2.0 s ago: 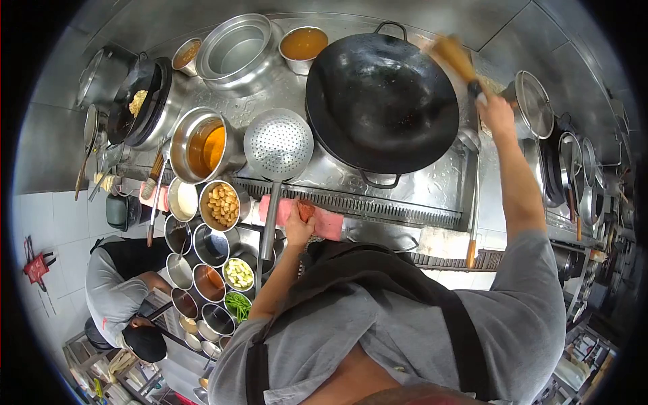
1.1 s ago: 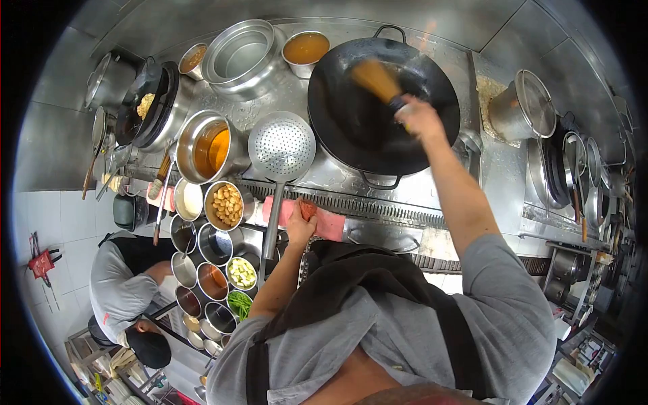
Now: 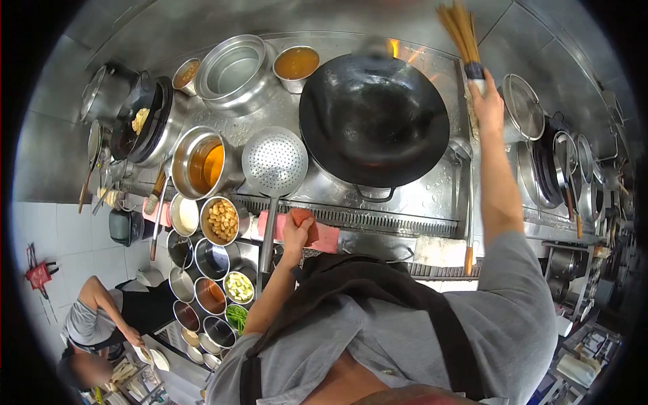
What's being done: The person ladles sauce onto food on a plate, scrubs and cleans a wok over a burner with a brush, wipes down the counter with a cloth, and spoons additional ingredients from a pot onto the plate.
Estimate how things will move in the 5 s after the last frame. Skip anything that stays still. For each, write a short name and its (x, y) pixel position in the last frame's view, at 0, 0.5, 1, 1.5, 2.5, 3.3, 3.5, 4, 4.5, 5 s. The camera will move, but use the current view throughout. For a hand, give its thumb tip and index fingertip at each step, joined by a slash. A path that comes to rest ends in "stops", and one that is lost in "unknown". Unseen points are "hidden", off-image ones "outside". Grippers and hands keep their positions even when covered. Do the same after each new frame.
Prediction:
large black wok: (375, 119) (376, 118) (373, 110) (378, 111) (385, 147) (366, 118) (373, 109) (367, 109) (343, 154) (402, 142)
bamboo wok brush: (470, 55) (353, 129) (419, 60) (478, 70) (426, 206) (459, 216) (452, 215) stops
small red-orange cloth: (303, 220) (370, 199) (354, 186) (356, 188) (343, 229) (320, 197) (363, 187) (355, 179) (281, 215) (351, 211)
left hand: (309, 217)/(302, 210) (372, 187)/(370, 188) (359, 178)/(354, 174) (362, 185)/(360, 179) (344, 237)/(319, 190) (326, 189)/(321, 178) (366, 179)/(363, 170) (351, 169)/(351, 169) (285, 208)/(289, 200) (352, 207)/(353, 200)
right hand: (470, 86)/(482, 71) (384, 152)/(384, 129) (419, 94)/(432, 76) (482, 111)/(489, 97) (462, 253)/(464, 231) (472, 258)/(482, 241) (459, 256)/(465, 243) (471, 286)/(471, 281) (489, 277)/(489, 272) (484, 269)/(483, 264)

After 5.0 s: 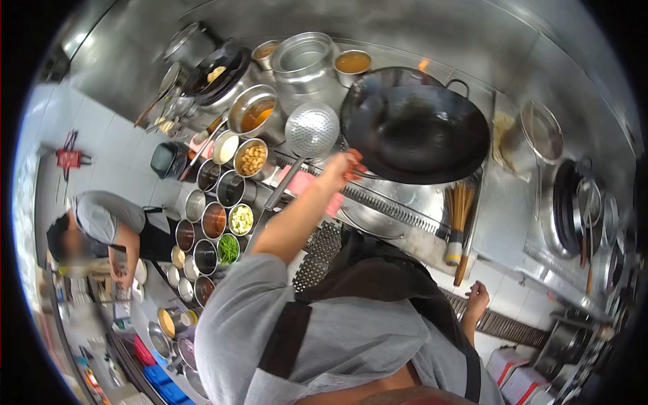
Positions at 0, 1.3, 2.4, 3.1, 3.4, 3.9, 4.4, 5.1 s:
large black wok: (417, 133) (383, 98) (430, 126) (403, 108) stops
small red-orange cloth: (353, 164) (349, 141) (391, 177) (358, 164) (314, 183) (306, 181) (309, 186) (309, 186)
long steel ladle with wooden handle: (474, 219) (474, 219) (474, 219) (489, 165) (410, 65) (296, 61) (350, 31) (493, 168)
left hand: (355, 160)/(358, 156) (351, 139)/(345, 132) (394, 172)/(396, 166) (355, 148)/(359, 156) (319, 185)/(308, 176) (306, 186)/(294, 170) (292, 179)/(284, 160) (352, 195)/(355, 175)
right hand: (476, 286)/(476, 282) (473, 299)/(474, 298) (463, 275)/(469, 271) (473, 223)/(476, 222) (417, 120)/(422, 109) (304, 70)/(306, 71) (358, 38)/(359, 40) (486, 221)/(495, 207)

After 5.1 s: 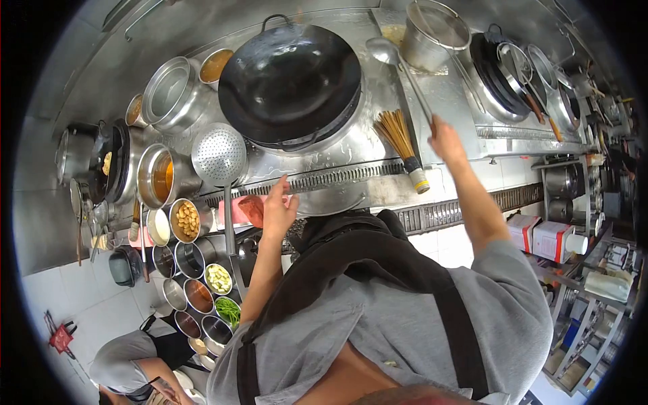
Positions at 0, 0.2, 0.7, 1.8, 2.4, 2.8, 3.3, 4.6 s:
large black wok: (290, 83) (290, 83) (288, 79) (311, 140) (310, 138) (293, 82) (289, 76) (294, 78)
long steel ladle with wooden handle: (414, 87) (422, 132) (435, 153) (425, 177) (425, 177) (425, 177) (425, 177) (518, 42)
round mesh strainer: (438, 23) (438, 23) (438, 23) (438, 23) (438, 23) (438, 23) (438, 23) outside
left hand: (294, 196)/(283, 176) (322, 201)/(315, 180) (317, 145)/(307, 144) (339, 217)/(321, 215) (334, 211)/(318, 207) (318, 154)/(309, 155) (315, 142)/(307, 144) (407, 55)/(405, 50)
right hand: (433, 136)/(433, 119) (434, 190)/(435, 165) (438, 196)/(437, 183) (424, 230)/(428, 229) (425, 250)/(428, 250) (422, 238)/(427, 236) (444, 233)/(448, 227) (537, 108)/(536, 85)

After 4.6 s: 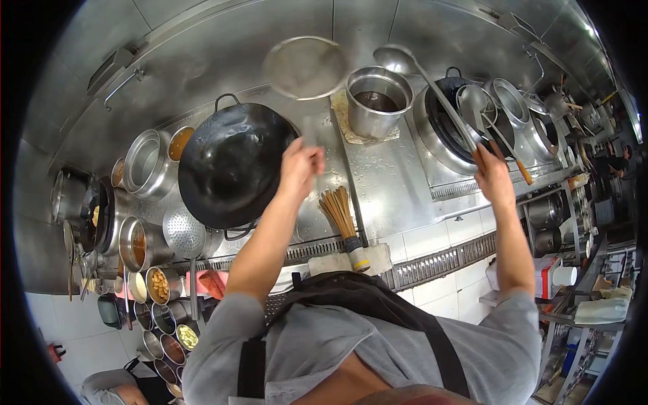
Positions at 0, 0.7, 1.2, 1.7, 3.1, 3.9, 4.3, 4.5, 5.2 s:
long steel ladle with wooden handle: (443, 101) (400, 105) (411, 105) (333, 135) (358, 223) (362, 240) stops
round mesh strainer: (305, 68) (185, 169) (179, 173) (153, 195) (255, 119) (380, 76) stops
left hand: (316, 148)/(317, 140) (227, 256)/(224, 246) (216, 263)/(213, 252) (192, 285)/(189, 273) (233, 262)/(236, 245) (410, 175)/(414, 175) (450, 292)/(456, 286) (554, 324)/(564, 312) unknown
right hand: (481, 172)/(479, 143) (436, 101)/(441, 100) (471, 119)/(472, 110) (433, 160)/(431, 138) (380, 264)/(386, 263) (459, 341)/(458, 340) (405, 345)/(407, 342) (507, 389)/(510, 383) unknown

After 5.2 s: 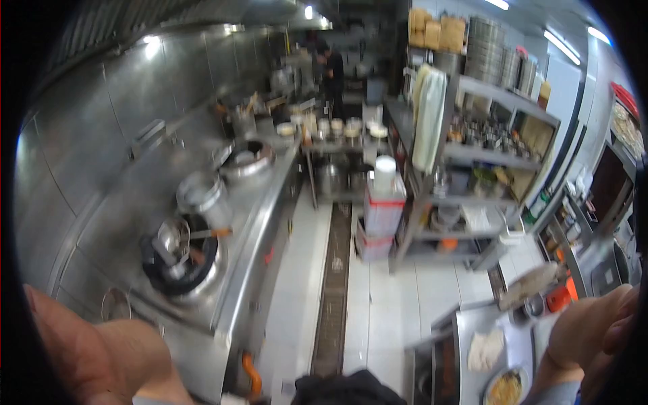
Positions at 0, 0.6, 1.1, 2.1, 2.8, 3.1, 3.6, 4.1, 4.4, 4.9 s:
off-white wiping cloth: (487, 349) (487, 349) (487, 349) (409, 384) outside (422, 394) (440, 357) (449, 375) (446, 393) (452, 403)
left hand: (178, 363)/(182, 339) (293, 148)/(299, 133) (387, 290)/(398, 285) (420, 314)/(431, 310) (383, 380)/(388, 382) (417, 391)/(414, 386) (438, 364)/(443, 359) (448, 377)/(454, 374) (450, 394)/(456, 391) (445, 399)/(450, 400)
right hand: (514, 261)/(519, 237) (513, 201)/(524, 191) (438, 365)/(444, 368) (411, 390)/(413, 391) outside (407, 389)/(417, 393) outside (360, 396)/(363, 398) (345, 402)/(347, 404) outside/(398, 403)

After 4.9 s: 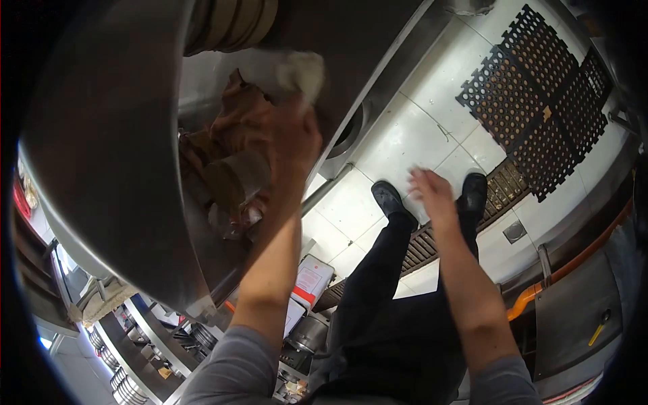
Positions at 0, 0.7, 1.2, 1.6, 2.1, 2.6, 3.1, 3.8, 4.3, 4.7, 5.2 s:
off-white wiping cloth: (302, 77) (426, 154) (354, 107) (280, 212) (399, 30) (422, 109) (234, 70) (298, 246) (303, 233) (348, 198) (632, 175)
left hand: (306, 111)/(298, 96) (381, 166)/(379, 145) (343, 157)/(342, 137) (283, 210)/(282, 204) (370, 26)/(343, 13) (375, 123)/(386, 103) (233, 74)/(231, 71) (294, 250)/(291, 242) (290, 227)/(293, 219) (335, 196)/(331, 186) (573, 197)/(570, 180)
right hand: (418, 171)/(413, 173) (416, 114)/(402, 124) (415, 140)/(423, 167) (482, 204)/(486, 214) (498, 233)/(498, 245) (503, 228)/(504, 240) (493, 221)/(495, 231) (487, 241)/(490, 248) (503, 256)/(508, 263) (494, 245)/(495, 252) (528, 294)/(530, 300)

